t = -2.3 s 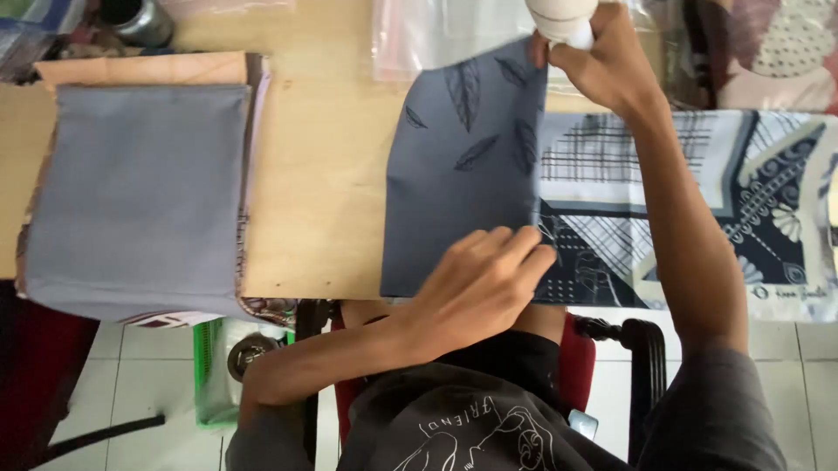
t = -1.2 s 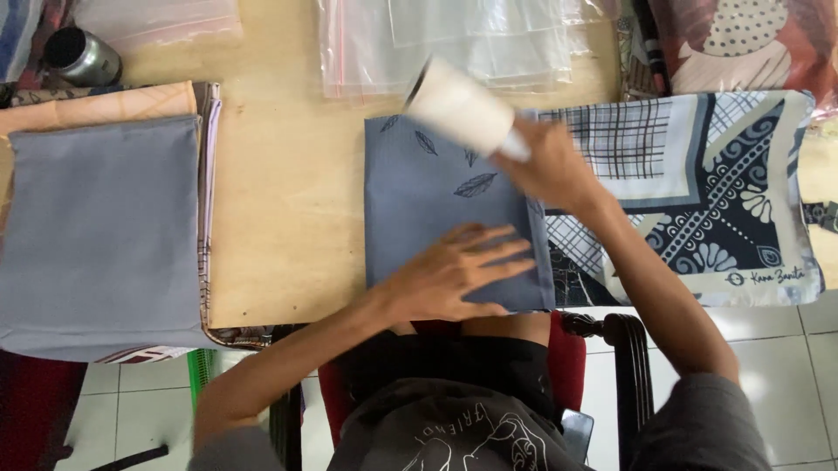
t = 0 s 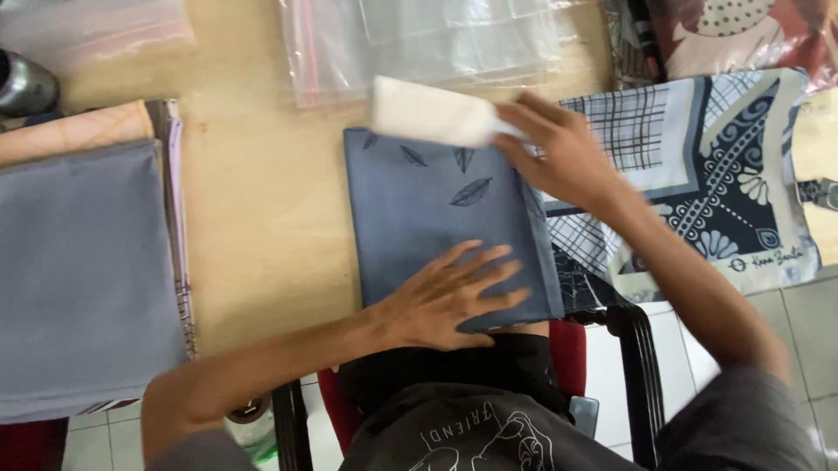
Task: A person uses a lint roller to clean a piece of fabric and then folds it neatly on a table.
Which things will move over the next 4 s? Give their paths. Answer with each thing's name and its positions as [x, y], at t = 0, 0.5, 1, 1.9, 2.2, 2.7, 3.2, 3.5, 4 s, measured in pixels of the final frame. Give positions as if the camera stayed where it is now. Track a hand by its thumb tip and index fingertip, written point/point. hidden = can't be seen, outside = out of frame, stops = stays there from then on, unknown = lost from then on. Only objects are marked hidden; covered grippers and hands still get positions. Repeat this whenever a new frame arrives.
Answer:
white lint roller: [439, 116] [513, 132] [529, 108] [474, 240] [456, 196] [395, 99] [308, 193] [284, 193] [238, 178]
left hand: [492, 344]/[526, 298] [526, 360]/[580, 316] [440, 174]/[440, 121] [466, 343]/[482, 281] [454, 343]/[483, 303] [455, 363]/[475, 310] [378, 277]/[362, 242] [358, 280]/[349, 256] [346, 286]/[328, 244]
right hand: [490, 136]/[487, 119] [552, 137]/[553, 133] [540, 174]/[526, 174] [534, 266]/[517, 270] [513, 214]/[515, 207] [434, 122]/[437, 102] [350, 155]/[346, 164] [327, 161]/[319, 166] [316, 144]/[301, 144]

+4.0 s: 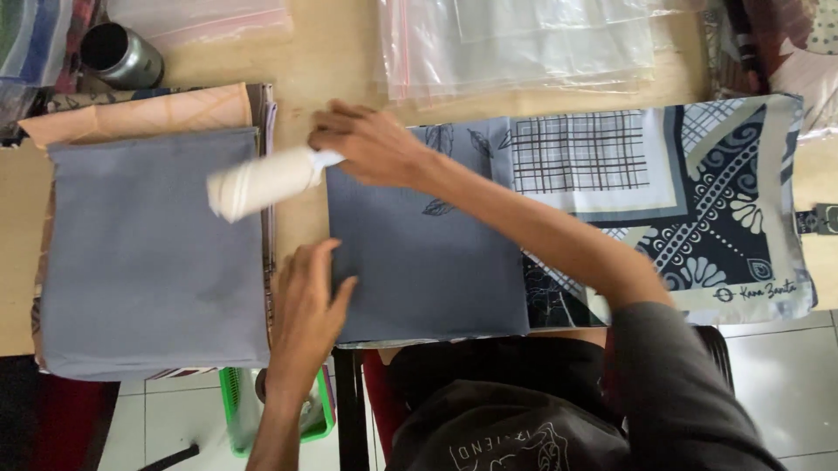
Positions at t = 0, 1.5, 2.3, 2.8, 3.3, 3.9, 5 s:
white lint roller: [270, 181] [347, 116] [365, 310] [524, 251] [486, 130] [444, 166] [548, 133]
left hand: [355, 280]/[341, 242] [449, 333]/[463, 284] [404, 175]/[403, 177] [509, 350]/[521, 293] [538, 370]/[565, 316] [416, 175]/[397, 131] [456, 214]/[451, 165]
right hand: [338, 152]/[325, 152] [395, 131]/[396, 118] [423, 310]/[413, 297] [580, 284]/[585, 268] [527, 143]/[531, 127] [469, 224]/[462, 223] [582, 193]/[575, 179]

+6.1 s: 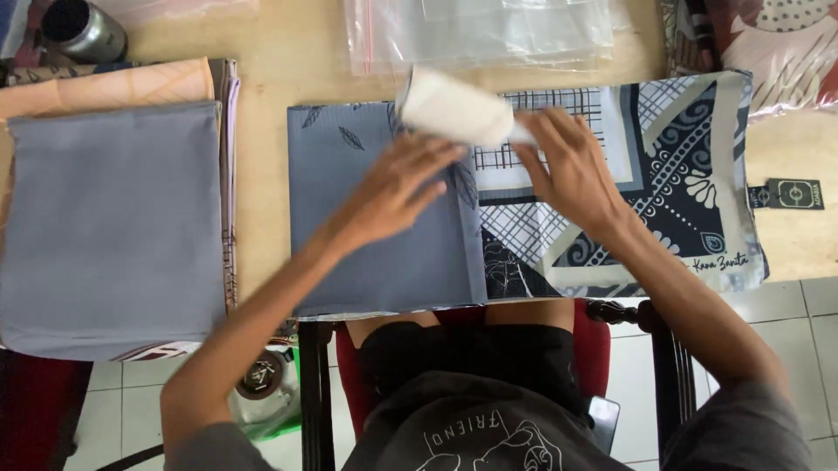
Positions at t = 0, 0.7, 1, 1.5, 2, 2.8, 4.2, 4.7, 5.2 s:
white lint roller: [461, 111] [492, 281] [502, 255] [652, 271] [636, 267] [656, 212] [622, 101] [576, 112] [537, 151]
left hand: [444, 186]/[467, 151] [469, 209]/[478, 159] [481, 275]/[497, 175] [486, 275]/[497, 173] [484, 273]/[497, 172] [476, 216]/[478, 133] [451, 199]/[445, 116] stops
right hand: [514, 144]/[511, 124] [540, 336]/[541, 314] [516, 308]/[499, 319] [634, 326]/[607, 332] [634, 322]/[612, 322] [639, 286]/[636, 278] [612, 162]/[599, 162] [575, 176]/[564, 174] [539, 214]/[532, 217]

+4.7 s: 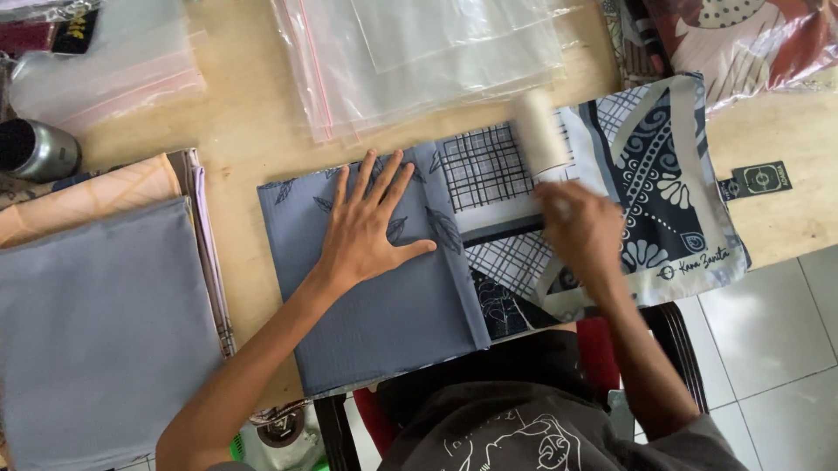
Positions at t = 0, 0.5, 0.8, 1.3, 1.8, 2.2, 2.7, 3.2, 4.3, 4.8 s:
white lint roller: [541, 137] [510, 181] [571, 171] [600, 179] [570, 209] [473, 281] [585, 257] [632, 259] [528, 292] [533, 295]
right hand: [552, 199]/[540, 198] [524, 241]/[519, 246] [565, 240]/[555, 241] [596, 243]/[583, 238] [573, 276]/[566, 275] [498, 351]/[483, 340] [576, 330]/[567, 318] [619, 326]/[609, 317] [542, 361]/[527, 353] [540, 370]/[526, 365]

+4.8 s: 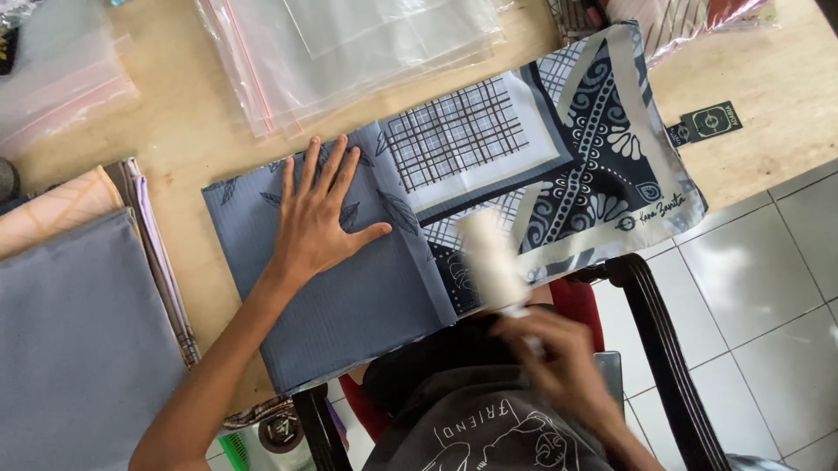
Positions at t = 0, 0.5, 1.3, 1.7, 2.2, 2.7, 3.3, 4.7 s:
white lint roller: [494, 264] [622, 233] [655, 189] [542, 203] [644, 124] [491, 115] [481, 146] [510, 240]
left hand: [392, 228]/[356, 148] [390, 229]/[355, 149] [394, 231]/[359, 151] [394, 229]/[360, 152] [394, 231]/[360, 152] [396, 232]/[360, 155] [394, 233]/[361, 154] [470, 317]/[483, 256]
right hand: [508, 338]/[494, 334] [616, 303]/[600, 305] [650, 260]/[641, 247] [566, 268]/[552, 261] [641, 185]/[658, 176] [519, 168]/[521, 148] [506, 202]/[514, 183] [533, 299]/[530, 284]

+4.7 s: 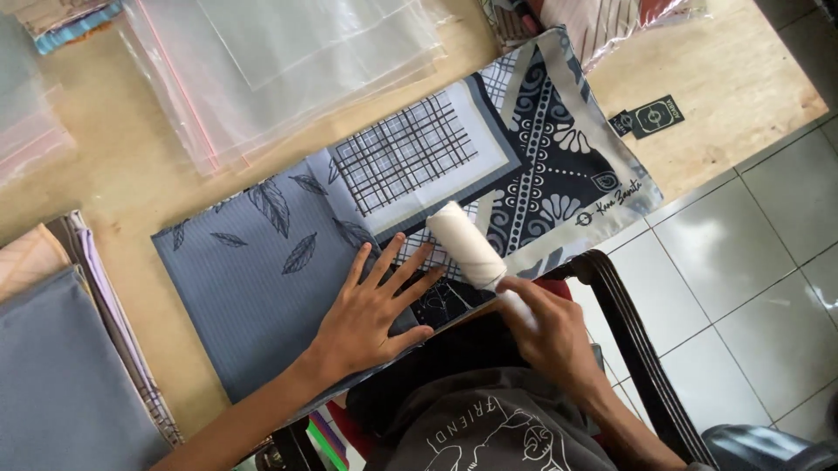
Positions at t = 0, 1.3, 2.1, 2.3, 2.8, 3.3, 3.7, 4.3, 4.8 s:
white lint roller: [470, 249] [319, 210] [297, 114] [329, 209] [407, 360] [323, 227] [282, 149] [236, 235] [313, 163]
left hand: [437, 332]/[443, 269] [439, 347]/[457, 301] [381, 290]/[406, 254] [340, 233]/[334, 201] [345, 227]/[358, 191] [436, 356]/[452, 293] [434, 353]/[450, 293] [223, 254]/[204, 226] [247, 252]/[200, 216]
right hand: [499, 306]/[494, 290] [377, 201]/[363, 184] [357, 125]/[345, 107] [393, 198]/[372, 186] [458, 332]/[433, 323] [375, 205]/[356, 195] [329, 141]/[321, 125] [305, 280]/[293, 288] [354, 220]/[360, 231]

